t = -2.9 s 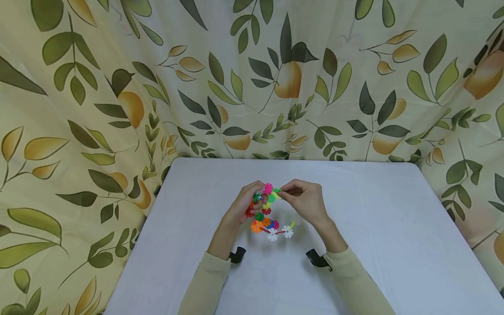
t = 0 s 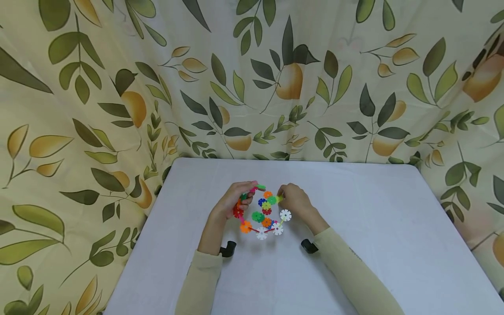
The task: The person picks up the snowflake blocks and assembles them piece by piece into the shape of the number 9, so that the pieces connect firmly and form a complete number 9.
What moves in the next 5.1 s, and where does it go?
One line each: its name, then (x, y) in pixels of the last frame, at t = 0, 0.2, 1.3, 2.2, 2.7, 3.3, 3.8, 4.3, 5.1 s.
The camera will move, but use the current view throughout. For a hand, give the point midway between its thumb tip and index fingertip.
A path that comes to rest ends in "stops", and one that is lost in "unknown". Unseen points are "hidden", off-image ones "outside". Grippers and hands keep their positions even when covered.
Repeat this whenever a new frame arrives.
yellow snowflake block: (278, 199) (279, 199) (275, 190) (273, 189) (270, 190) (267, 189) (264, 189) (263, 190) (262, 186)
right hand: (288, 201) (289, 203) (286, 188) (284, 188) (283, 190) (281, 187) (284, 195) (281, 204) (278, 196)

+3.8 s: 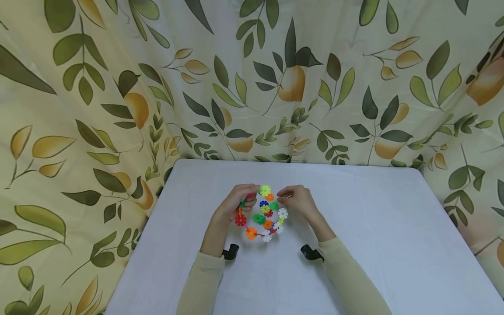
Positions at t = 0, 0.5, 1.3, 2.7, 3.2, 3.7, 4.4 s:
green snowflake block: (274, 206) (274, 205) (272, 198) (274, 188) (274, 187) (273, 191) (271, 191)

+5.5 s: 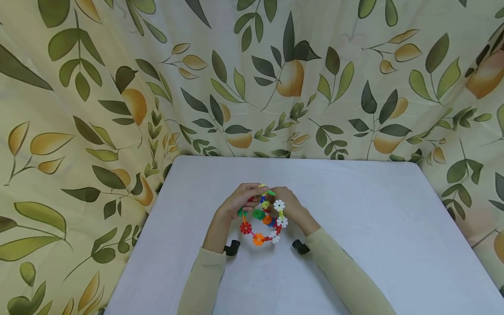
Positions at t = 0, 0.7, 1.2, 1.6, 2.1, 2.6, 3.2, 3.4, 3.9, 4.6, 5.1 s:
yellow snowflake block: (261, 186) (260, 184) (258, 182) (258, 182) (259, 183) (257, 183) (252, 183) (250, 181) (250, 182) (251, 191) (251, 193)
green snowflake block: (271, 192) (268, 189) (267, 187) (267, 187) hidden hidden hidden hidden hidden hidden (257, 189)
yellow snowflake block: (265, 204) (264, 195) (273, 190) (273, 190) (273, 188) (272, 188) (270, 184) stops
right hand: (276, 205) (277, 193) (286, 187) (286, 186) (286, 186) (284, 185) (279, 194) (277, 201) (278, 209) (280, 213) (279, 202)

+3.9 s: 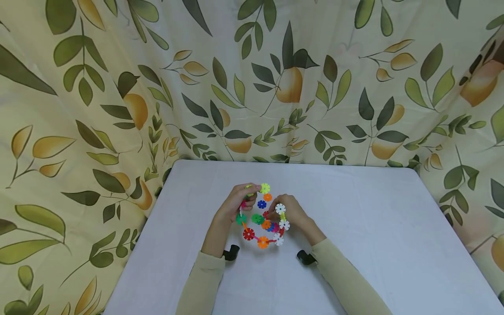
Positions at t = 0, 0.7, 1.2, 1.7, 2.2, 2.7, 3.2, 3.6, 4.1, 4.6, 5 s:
yellow snowflake block: (249, 186) (250, 195) (250, 197) (249, 196) (252, 190) (251, 189) hidden hidden hidden (249, 194) (250, 195)
red snowflake block: (267, 215) (270, 218) (268, 205) (272, 194) (275, 192) (274, 192) (275, 194) (277, 194) (276, 189) (268, 184) (269, 186)
left hand: (267, 192) (267, 192) (268, 190) (267, 189) (273, 191) (272, 191) (276, 194) (278, 196) (274, 191) (267, 186) (268, 186)
right hand: (277, 213) (279, 217) (278, 207) (281, 197) (284, 194) (284, 194) (285, 196) (286, 197) (285, 192) (288, 196) (290, 198)

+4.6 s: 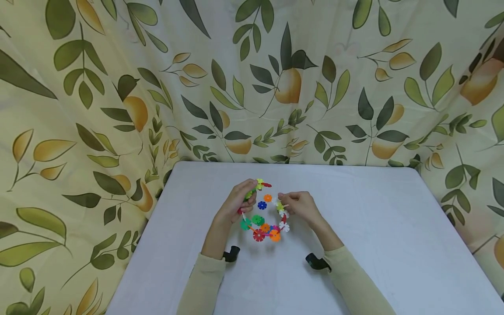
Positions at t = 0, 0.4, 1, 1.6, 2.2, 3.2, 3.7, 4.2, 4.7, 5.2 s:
multicolored snowflake block chain: (263, 212) (264, 212) (266, 211) (265, 213) (266, 214) (270, 219) (272, 219) (272, 206) (276, 197) (274, 192)
yellow snowflake block: (249, 195) (250, 196) (247, 197) (247, 199) hidden hidden hidden (256, 193) (260, 179) (262, 172)
yellow snowflake block: (260, 184) (261, 185) (256, 186) (257, 192) hidden (258, 190) (259, 190) (266, 181) (273, 172) (277, 167)
red snowflake block: (267, 185) (268, 187) (263, 186) (263, 190) (264, 191) (268, 194) (269, 195) (274, 181) (281, 173) (284, 170)
left hand: (266, 187) (267, 187) (265, 185) (269, 191) (272, 191) (274, 195) (275, 195) (274, 187) (278, 187) (279, 186)
right hand: (288, 197) (290, 198) (292, 189) (288, 188) (287, 188) (287, 190) (287, 192) (294, 182) (301, 175) (304, 174)

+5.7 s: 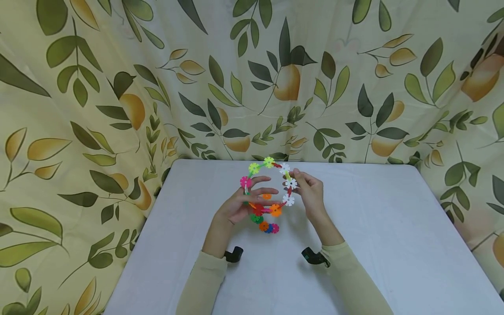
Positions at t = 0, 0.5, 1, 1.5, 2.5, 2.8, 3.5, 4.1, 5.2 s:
multicolored snowflake block chain: (269, 187) (258, 181) (259, 181) (260, 179) (257, 175) (258, 176) (257, 176) (258, 174) (261, 172)
yellow snowflake block: (254, 168) (241, 162) (245, 165) (247, 162) stops
green snowflake block: (261, 164) (249, 159) (252, 162) (253, 159) stops
yellow snowflake block: (269, 162) (256, 155) (258, 159) (260, 157) (256, 153) stops
red snowflake block: (277, 164) (263, 158) (266, 161) (267, 160) (263, 155) (265, 158) (264, 157) stops
light blue snowflake block: (269, 228) (269, 228) (270, 227) (269, 228) (277, 195) (276, 194) (275, 195) (275, 193) (278, 191)
left hand: (276, 187) (264, 178) (262, 182) (257, 179) (260, 177) (262, 177) (260, 176) (261, 175) (269, 178)
right hand: (301, 172) (281, 207) (276, 230) (280, 227) (288, 196) stops

